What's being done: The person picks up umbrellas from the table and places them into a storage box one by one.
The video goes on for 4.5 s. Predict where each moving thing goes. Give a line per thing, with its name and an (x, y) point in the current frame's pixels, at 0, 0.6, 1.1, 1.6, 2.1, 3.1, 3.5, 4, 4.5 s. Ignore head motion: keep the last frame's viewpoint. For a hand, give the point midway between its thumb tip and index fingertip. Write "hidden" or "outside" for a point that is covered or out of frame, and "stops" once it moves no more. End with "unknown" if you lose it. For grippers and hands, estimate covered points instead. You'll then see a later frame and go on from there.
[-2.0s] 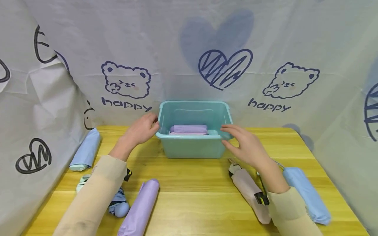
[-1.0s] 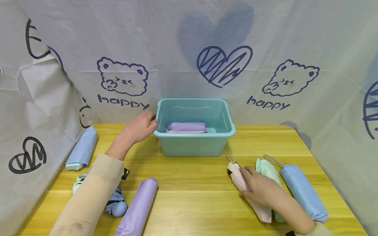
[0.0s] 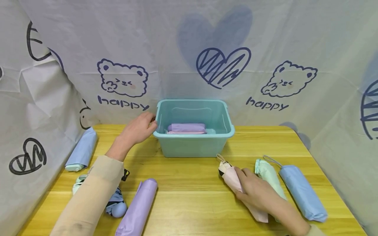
pale pink folded umbrella: (243, 191) (235, 181) (228, 170) (226, 149) (223, 126) (208, 118) (209, 123) (208, 126) (207, 127)
right hand: (232, 176) (225, 166) (223, 156) (221, 135) (217, 112) (202, 115) (203, 122) (204, 128) (205, 129)

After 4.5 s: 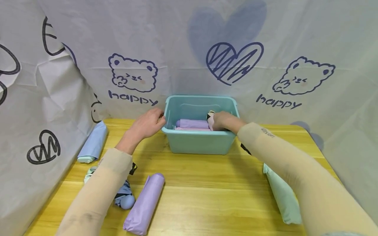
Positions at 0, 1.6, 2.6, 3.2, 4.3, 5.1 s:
mint green sleeved umbrella: (282, 192) (282, 192) (282, 192) (282, 192) (285, 191) (274, 183)
right hand: (213, 126) (212, 127) (223, 110) (251, 135) (273, 172) (263, 163)

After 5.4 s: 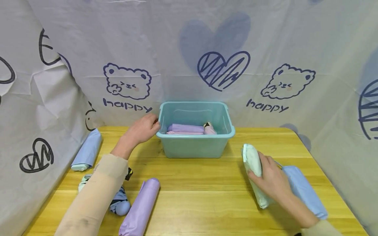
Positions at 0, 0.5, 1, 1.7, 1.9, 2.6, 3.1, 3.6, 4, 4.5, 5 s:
mint green sleeved umbrella: (258, 176) (247, 161) (239, 143) (224, 130) (218, 127) (201, 125) (194, 129) (189, 134) stops
right hand: (250, 159) (241, 146) (230, 130) (212, 123) (206, 122) (189, 122) (182, 128) (176, 133) (176, 136) (177, 137) (179, 129)

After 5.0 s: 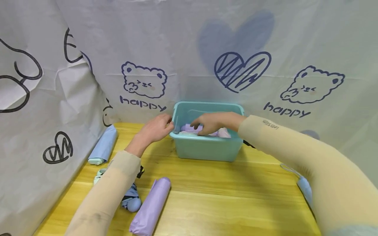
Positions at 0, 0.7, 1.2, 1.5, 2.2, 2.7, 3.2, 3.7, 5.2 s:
blue sleeved umbrella with strap: (307, 193) (307, 193) (307, 193) (307, 193) (307, 193) (329, 210) (322, 209) (309, 194) (259, 144)
right hand: (192, 130) (207, 129) (226, 145) (244, 151) (295, 178) (308, 194) (303, 189) (295, 176) (256, 136)

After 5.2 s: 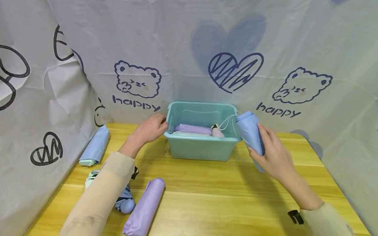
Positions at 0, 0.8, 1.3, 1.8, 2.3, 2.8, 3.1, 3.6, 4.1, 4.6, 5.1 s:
blue sleeved umbrella with strap: (253, 140) (235, 123) (223, 117) (203, 122) (194, 127) stops
right hand: (249, 135) (228, 119) (215, 115) (195, 120) (186, 124) (185, 126) (187, 128) (187, 129) (187, 119) (201, 101) (220, 105)

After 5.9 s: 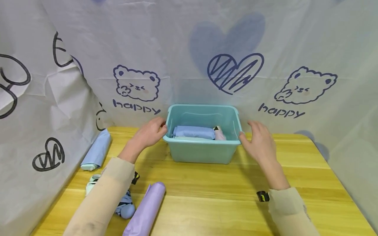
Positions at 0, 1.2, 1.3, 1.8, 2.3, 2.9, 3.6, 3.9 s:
left hand: (167, 126) (163, 123) (160, 127) (155, 159) (154, 181) (157, 192) (156, 190) (158, 185)
right hand: (241, 126) (238, 132) stops

